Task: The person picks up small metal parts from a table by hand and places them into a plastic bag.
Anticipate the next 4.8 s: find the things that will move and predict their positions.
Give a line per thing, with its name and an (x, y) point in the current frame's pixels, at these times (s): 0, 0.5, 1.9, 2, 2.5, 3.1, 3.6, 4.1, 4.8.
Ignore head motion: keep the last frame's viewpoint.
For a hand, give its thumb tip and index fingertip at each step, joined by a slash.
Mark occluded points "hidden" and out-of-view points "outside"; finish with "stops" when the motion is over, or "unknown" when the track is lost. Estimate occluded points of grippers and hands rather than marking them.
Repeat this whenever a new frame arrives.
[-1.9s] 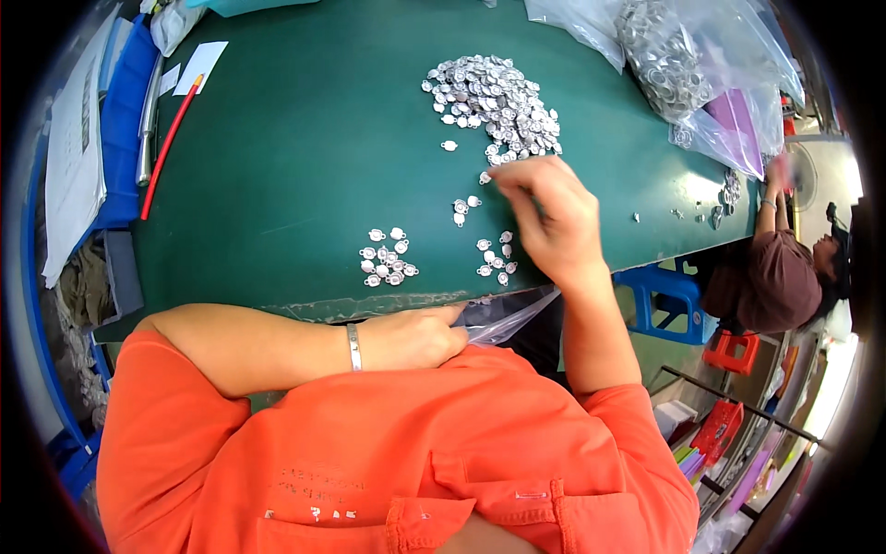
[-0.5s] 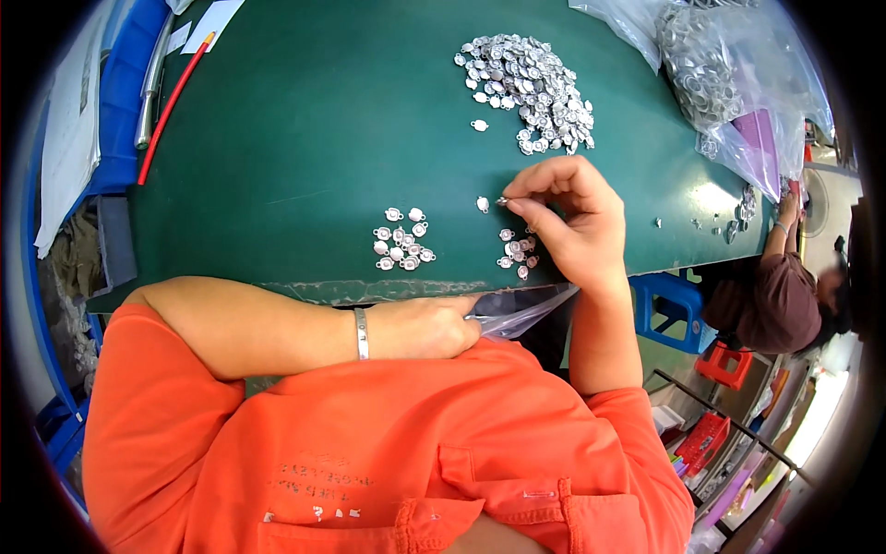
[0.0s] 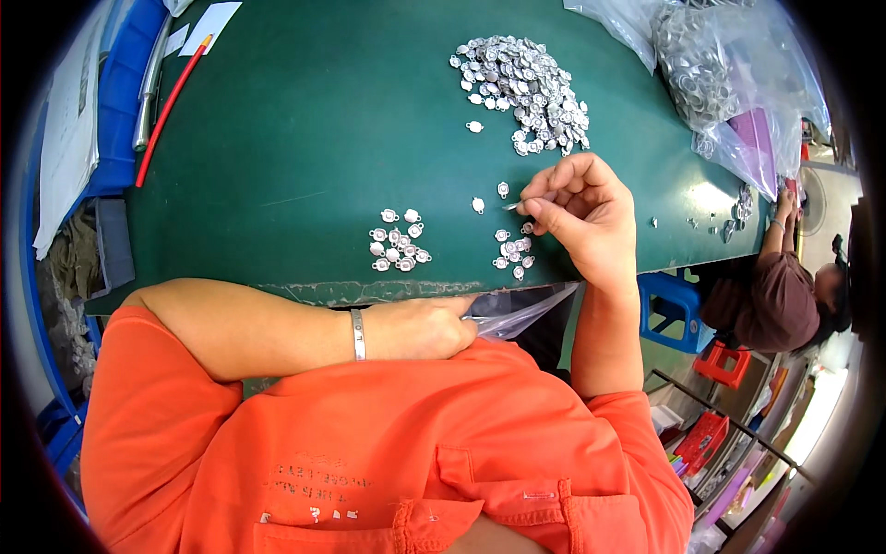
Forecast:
clear plastic bag: (518, 310) (509, 312) (516, 310) (515, 311) (514, 313) (498, 315) (503, 315) (525, 314) (516, 314)
bunch of small metal parts: (514, 252) (514, 252) (514, 252) (514, 252) (514, 252) (492, 296) stops
small silver metal part: (503, 188) (503, 188) (523, 221) (518, 229) hidden hidden hidden hidden hidden
small silver metal part: (512, 206) (494, 232) hidden hidden hidden hidden hidden hidden hidden
small silver metal part: (478, 205) (478, 205) (478, 205) (478, 205) (503, 220) hidden hidden hidden hidden
right hand: (532, 201)/(549, 182) (507, 231)/(514, 221) (530, 220)/(547, 208) (531, 218)/(536, 210) (514, 224)/(531, 201) (538, 322)/(520, 307) (532, 333)/(533, 318) (487, 201)/(476, 171) (564, 226)/(550, 200)

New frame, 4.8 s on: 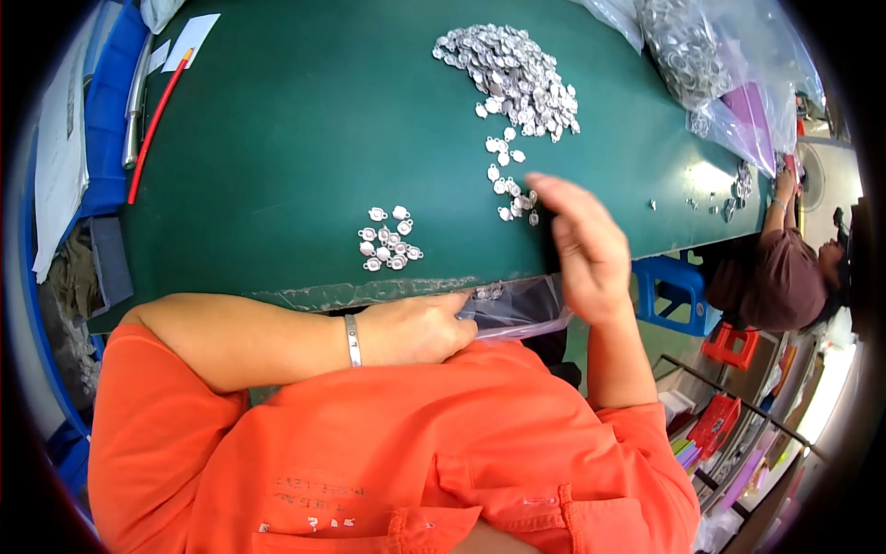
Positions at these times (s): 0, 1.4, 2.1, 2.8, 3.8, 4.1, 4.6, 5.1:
clear plastic bag: (515, 307) (522, 306) (517, 307) (486, 320) (492, 310) (488, 306) (509, 310) (517, 309)
small silver metal part: (533, 217) (551, 241) (562, 265) hidden hidden hidden hidden hidden
right hand: (558, 215)/(540, 189) (555, 243)/(575, 229) (572, 266)/(572, 259) (503, 295)/(498, 291) (523, 308)/(524, 301) (519, 307)/(519, 301) (516, 271)/(509, 261) (545, 204)/(545, 191)

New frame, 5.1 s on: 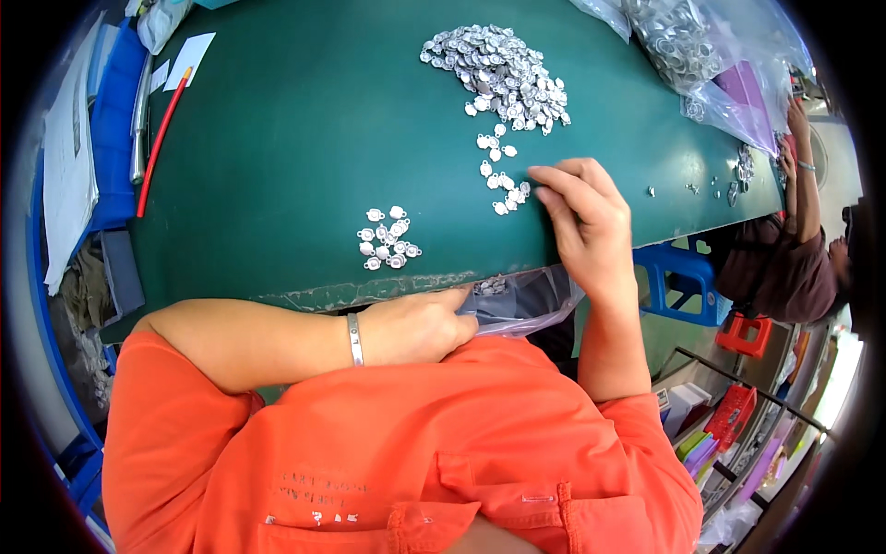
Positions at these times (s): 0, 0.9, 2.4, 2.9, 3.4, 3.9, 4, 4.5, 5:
small silver metal part: (525, 188) (536, 236) hidden hidden hidden hidden hidden hidden hidden
small silver metal part: hidden hidden (516, 217) (524, 237) (525, 241) (524, 240) (525, 242) (518, 232) (508, 256)
right hand: (541, 195)/(540, 181) (548, 228)/(564, 214) (528, 218)/(544, 211) (531, 241)/(558, 226) (533, 244)/(562, 240) (532, 244)/(563, 240) (533, 244)/(564, 243) (526, 235)/(552, 246) (513, 198)/(535, 195)

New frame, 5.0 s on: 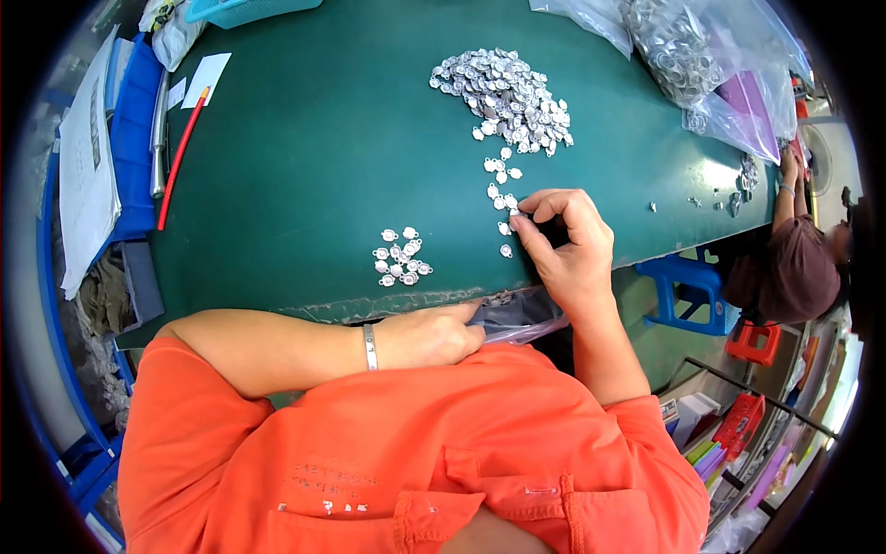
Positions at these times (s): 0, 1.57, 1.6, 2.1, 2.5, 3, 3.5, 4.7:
small silver metal part: hidden (540, 249) (541, 251) (531, 268) (537, 261) (547, 274) hidden hidden
small silver metal part: hidden (502, 232) (502, 232) (502, 232) (502, 232) (502, 232) (502, 232) (526, 275)
right hand: (520, 218)/(541, 215) (553, 249)/(549, 242) (555, 250)/(552, 243) (544, 277)/(546, 260) (548, 261)/(553, 256) (557, 276)/(578, 265) (532, 310)/(536, 305) (540, 270)/(559, 261)

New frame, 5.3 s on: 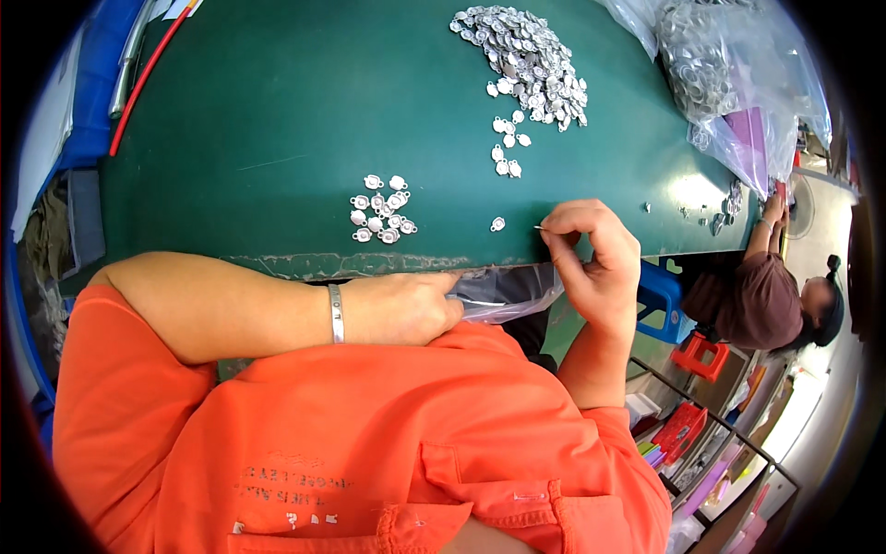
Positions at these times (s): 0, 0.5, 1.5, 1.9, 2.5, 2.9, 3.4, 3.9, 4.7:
clear plastic bag: (505, 294) (495, 294) (487, 294) (474, 297) (492, 293) (501, 292) (496, 292) (493, 294) (466, 295)
small silver metal part: (497, 224) (497, 224) (490, 243) (411, 227) hidden hidden hidden hidden hidden
small silver metal part: hidden hidden hidden hidden hidden (535, 210) (529, 247) hidden hidden
small silver metal part: hidden hidden hidden hidden (526, 187) (534, 193) (534, 193) (529, 195) (454, 220)
right hand: (551, 233)/(558, 227) (536, 242)/(542, 221) (494, 245)/(535, 216) (466, 203)/(459, 176) (526, 193)/(538, 185) (569, 210)/(576, 199) (536, 248)/(547, 241) (537, 203)/(543, 189) (468, 228)/(479, 223)

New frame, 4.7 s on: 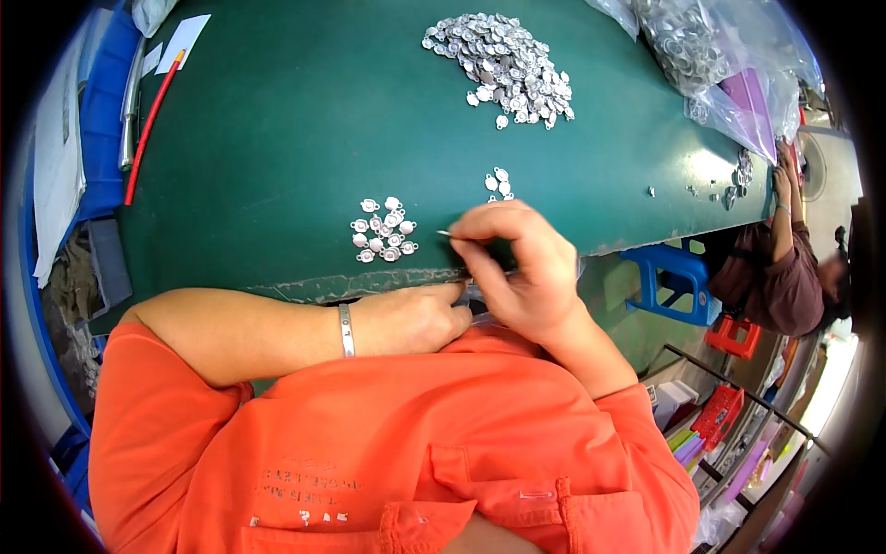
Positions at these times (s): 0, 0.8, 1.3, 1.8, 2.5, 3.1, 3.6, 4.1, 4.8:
clear plastic bag: (479, 302) (515, 296) (509, 298) (515, 295) stops
small silver metal part: (446, 233) (414, 176) stops
small silver metal part: hidden (538, 207) (519, 240) (519, 240) (519, 240) hidden hidden hidden hidden
small silver metal part: hidden (508, 205) (511, 210) (537, 225) hidden hidden hidden hidden hidden
small silver metal part: hidden (500, 218) (500, 218) (500, 218) (522, 228) hidden hidden hidden hidden
small silver metal part: hidden hidden hidden hidden hidden hidden (499, 200) (499, 200) (528, 220)
left hand: (441, 345)/(439, 332) (445, 334)/(437, 324) (445, 334)/(439, 323) (445, 333)/(439, 322) (448, 337)/(444, 325) (450, 336)/(446, 322) (454, 329)/(448, 316) (453, 329)/(448, 317) (446, 334)/(438, 322)
right hand: (466, 238)/(473, 232) (545, 206)/(566, 195) (521, 212)/(529, 206) (552, 229)/(567, 226) (534, 230)/(552, 227) (520, 215)/(509, 215) (532, 224)/(539, 225) (523, 203)/(534, 198) (540, 219)/(552, 218)

